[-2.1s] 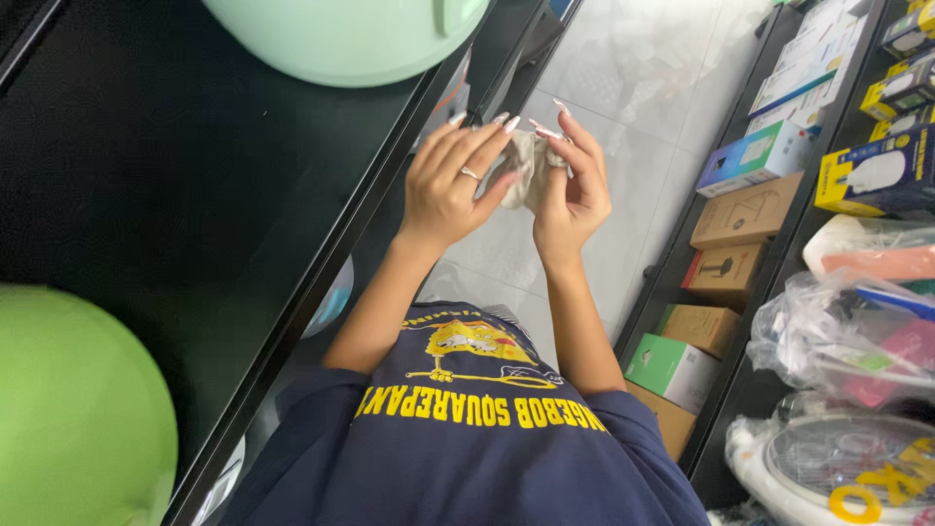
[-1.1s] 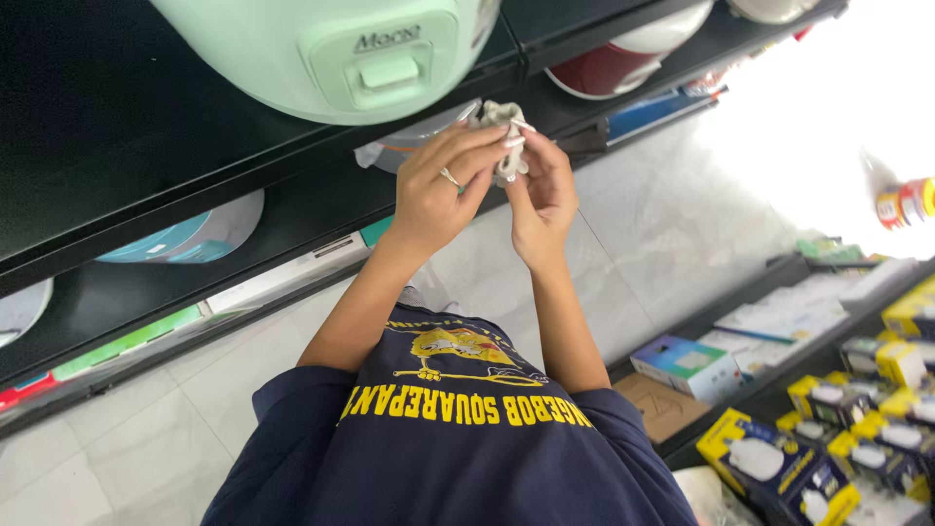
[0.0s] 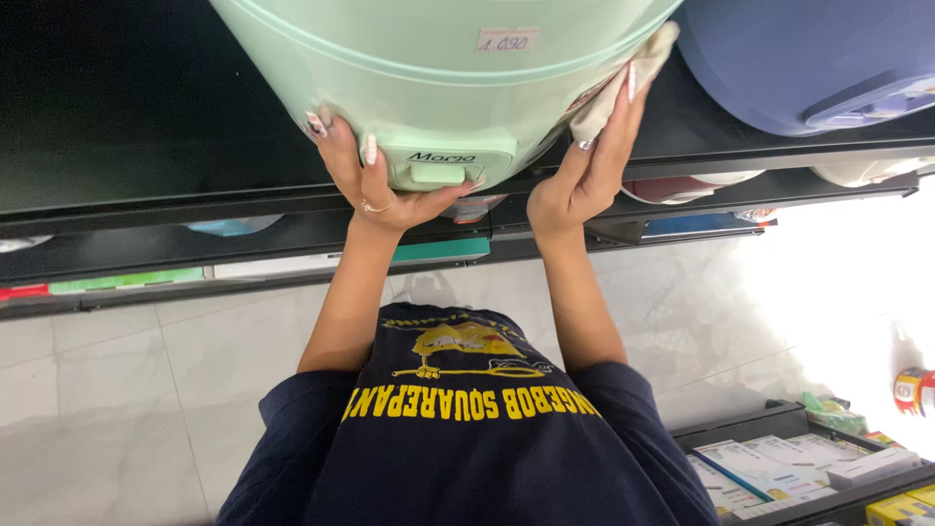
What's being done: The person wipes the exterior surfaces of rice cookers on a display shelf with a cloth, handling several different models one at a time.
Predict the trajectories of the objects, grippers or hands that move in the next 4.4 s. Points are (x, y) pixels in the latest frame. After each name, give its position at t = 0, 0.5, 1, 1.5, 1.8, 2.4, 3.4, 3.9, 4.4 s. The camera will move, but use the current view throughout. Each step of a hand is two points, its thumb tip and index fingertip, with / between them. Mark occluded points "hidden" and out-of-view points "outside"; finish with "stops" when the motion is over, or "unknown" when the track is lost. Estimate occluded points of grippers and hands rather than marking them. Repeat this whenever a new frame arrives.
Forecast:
crumpled off-white cloth: (621, 85) (640, 71) (636, 80) (583, 116) (584, 110) (584, 108) (676, 107) (642, 66) (614, 109)
right hand: (588, 137)/(626, 89) (594, 140)/(635, 90) (592, 146)/(628, 85) (564, 168)/(588, 122) (568, 158)/(581, 118) (597, 109)/(603, 103) (689, 124)/(686, 95) (655, 72)/(657, 43) (630, 129)/(628, 97)

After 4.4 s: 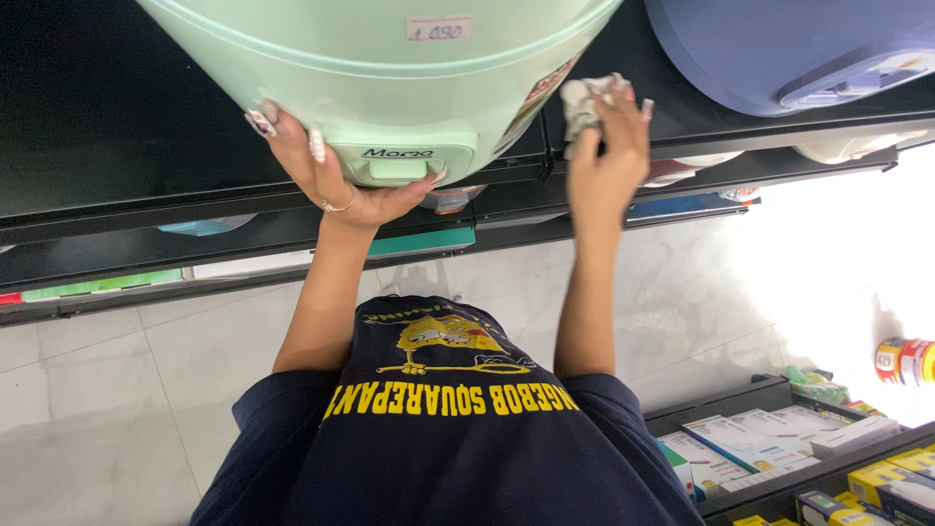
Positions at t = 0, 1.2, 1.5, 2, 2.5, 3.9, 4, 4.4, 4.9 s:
crumpled off-white cloth: (584, 105) (498, 157) (508, 156) (613, 112) (582, 110) (583, 118) (592, 125) (608, 130) (616, 136)
left hand: (432, 183)/(327, 148) (418, 192)/(312, 150) (407, 191)/(308, 159) (545, 191)/(571, 125) (550, 138)/(559, 94) (551, 143)/(566, 103) (551, 157)/(566, 109) (596, 121)/(596, 104) (600, 102)/(596, 95)
right hand: (601, 125)/(598, 93) (500, 170)/(546, 130) (514, 168)/(535, 133) (629, 140)/(626, 99) (573, 138)/(584, 112) (578, 130)/(588, 106) (590, 134)/(600, 111) (601, 140)/(615, 117) (613, 145)/(622, 123)

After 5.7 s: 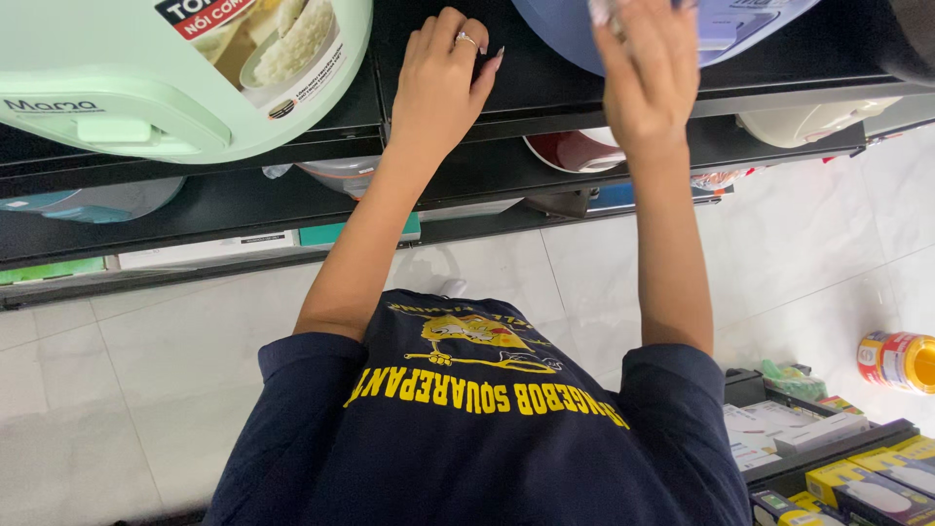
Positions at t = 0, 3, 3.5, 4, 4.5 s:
crumpled off-white cloth: (603, 12) hidden hidden (740, 48) (725, 54)
left hand: (496, 56)/(480, 45) (493, 63)/(469, 51) (488, 70)/(466, 54) (485, 71)/(472, 49) (473, 65)/(464, 43)

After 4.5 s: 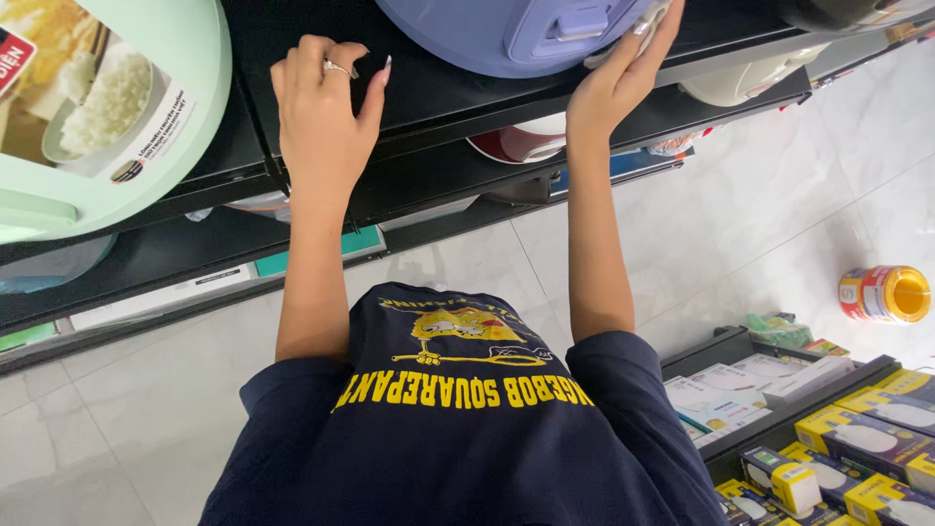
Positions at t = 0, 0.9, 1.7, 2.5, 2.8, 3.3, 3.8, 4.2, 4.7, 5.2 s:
crumpled off-white cloth: (631, 35) (663, 32) (678, 25) (666, 14) (656, 42) (576, 81) (626, 101) (657, 113) (827, 119) (864, 75)
left hand: (377, 78)/(360, 58) (395, 79)/(385, 69) (396, 80)/(383, 70) (396, 76)/(384, 67) (393, 79)/(382, 73) (466, 87)/(416, 34) (552, 134)/(558, 104) (601, 134)/(627, 103) (745, 131)/(776, 76) (769, 132)/(784, 77)
right hand: (641, 31)/outside (654, 44)/(690, 3) (669, 48)/outside (651, 61)/(703, 8) (635, 73)/(677, 24) (587, 112)/(601, 61) (632, 141)/(648, 101) (663, 146)/(682, 115) (820, 151)/(865, 115) (844, 111)/(915, 71)

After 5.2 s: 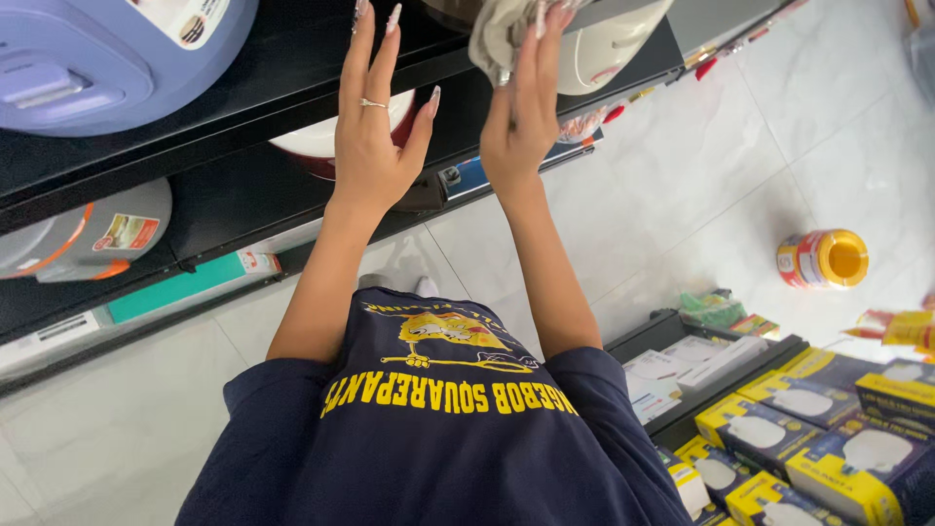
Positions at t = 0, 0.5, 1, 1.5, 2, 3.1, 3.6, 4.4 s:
crumpled off-white cloth: (503, 35) outside (401, 17) (311, 40) (277, 49) (276, 69) (271, 78) (259, 118)
left hand: (433, 97)/(390, 30) (332, 129)/(303, 83) (218, 115)/(188, 81) (186, 118)/(162, 87) (164, 125)/(138, 104) (216, 139)/(121, 99) (253, 190)/(179, 151) (235, 326)/(206, 315)
right hand: (513, 76)/(529, 28) (479, 43)/(458, 9) (437, 49)/(424, 10) (347, 62)/(319, 25) (297, 87)/(266, 48) (308, 90)/(268, 60) (296, 98)/(259, 71) (276, 120)/(259, 117)

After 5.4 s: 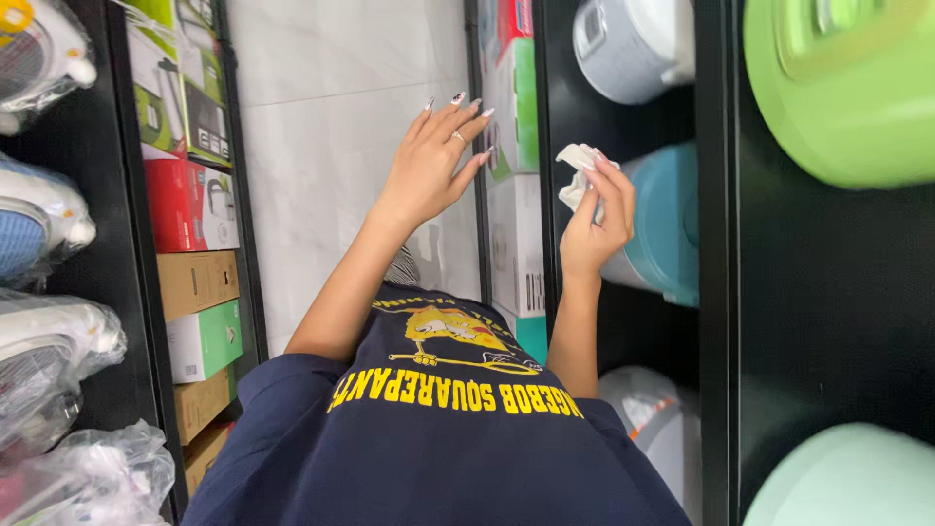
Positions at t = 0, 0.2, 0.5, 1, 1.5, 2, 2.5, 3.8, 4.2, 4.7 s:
crumpled off-white cloth: (581, 175) (541, 199) (525, 216) (528, 200) (564, 182) (527, 146) (503, 87) outside outside outside
left hand: (483, 159)/(486, 116) (466, 173)/(472, 133) (454, 185)/(463, 149) (467, 174)/(474, 140) (513, 168)/(521, 132) (478, 125)/(490, 87) (444, 73)/(448, 29) outside outside outside
right hand: (593, 182)/(588, 171) (557, 203)/(553, 186) (541, 223)/(539, 206) (546, 202)/(543, 186) (581, 187)/(580, 169) (546, 153)/(544, 135) (522, 89)/(516, 72) outside outside outside

